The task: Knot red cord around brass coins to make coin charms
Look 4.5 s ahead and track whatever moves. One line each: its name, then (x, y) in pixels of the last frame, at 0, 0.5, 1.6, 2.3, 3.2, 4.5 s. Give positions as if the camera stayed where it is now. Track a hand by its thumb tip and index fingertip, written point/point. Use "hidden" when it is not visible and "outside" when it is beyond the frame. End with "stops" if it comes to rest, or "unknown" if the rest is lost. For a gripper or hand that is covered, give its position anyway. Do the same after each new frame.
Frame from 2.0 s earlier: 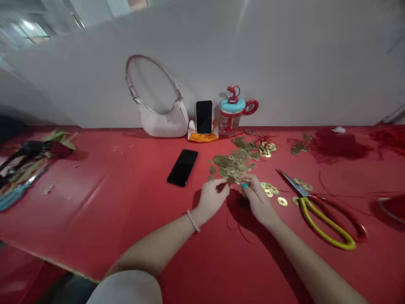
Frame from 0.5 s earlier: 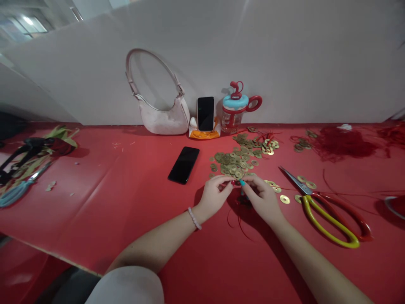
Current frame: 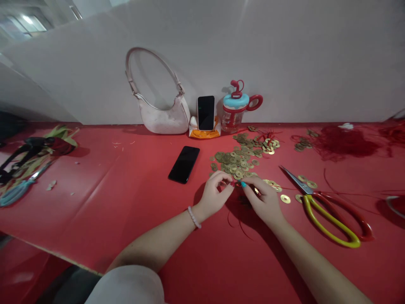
brass coin charm on red cord: (246, 191) (244, 200) (245, 193) (243, 189) (244, 190) (238, 183)
right hand: (244, 184)/(239, 185) (259, 173)/(260, 174) (247, 176)/(247, 182) (246, 179)/(246, 185) (245, 179)/(244, 184) (243, 185)/(241, 169)

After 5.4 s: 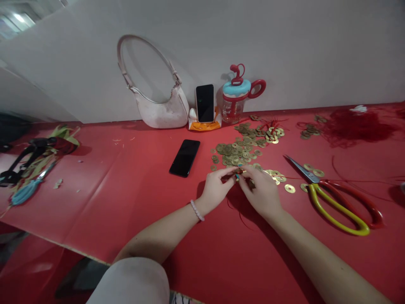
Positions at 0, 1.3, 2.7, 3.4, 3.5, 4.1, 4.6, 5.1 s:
brass coin charm on red cord: (242, 176) (243, 179) (244, 183) (247, 186) stops
left hand: (236, 178)/(241, 168) (235, 176)/(239, 172) (236, 175)/(239, 173) (240, 176)/(244, 175) (240, 176)/(244, 175) (238, 177)/(244, 177) stops
right hand: (241, 176)/(237, 169) (245, 171)/(244, 174) (239, 176)/(234, 180) (239, 177)/(237, 183) (239, 177)/(237, 183) (239, 179)/(239, 187) stops

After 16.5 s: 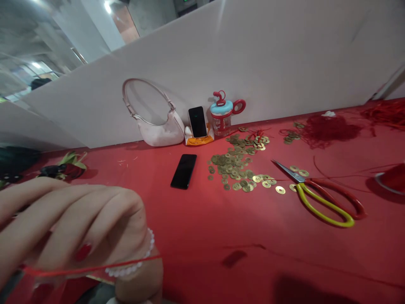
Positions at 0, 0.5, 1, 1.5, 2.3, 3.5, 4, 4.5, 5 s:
brass coin charm on red cord: hidden (251, 242) (242, 199) (241, 202) (241, 200) (240, 199) (239, 199) (241, 201) (240, 202)

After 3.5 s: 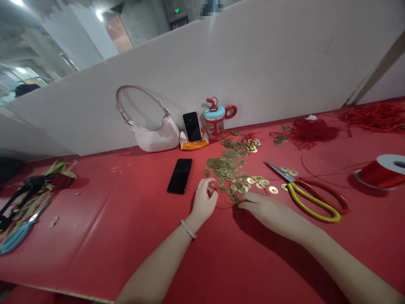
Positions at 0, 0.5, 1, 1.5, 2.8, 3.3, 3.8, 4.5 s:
brass coin charm on red cord: (236, 201) (235, 201) (237, 204) (237, 204) (237, 199) (235, 198) (238, 203) (242, 208)
left hand: (213, 193)/(216, 182) (213, 196)/(219, 183) (223, 206)/(231, 195) (233, 213)/(233, 210) outside unknown

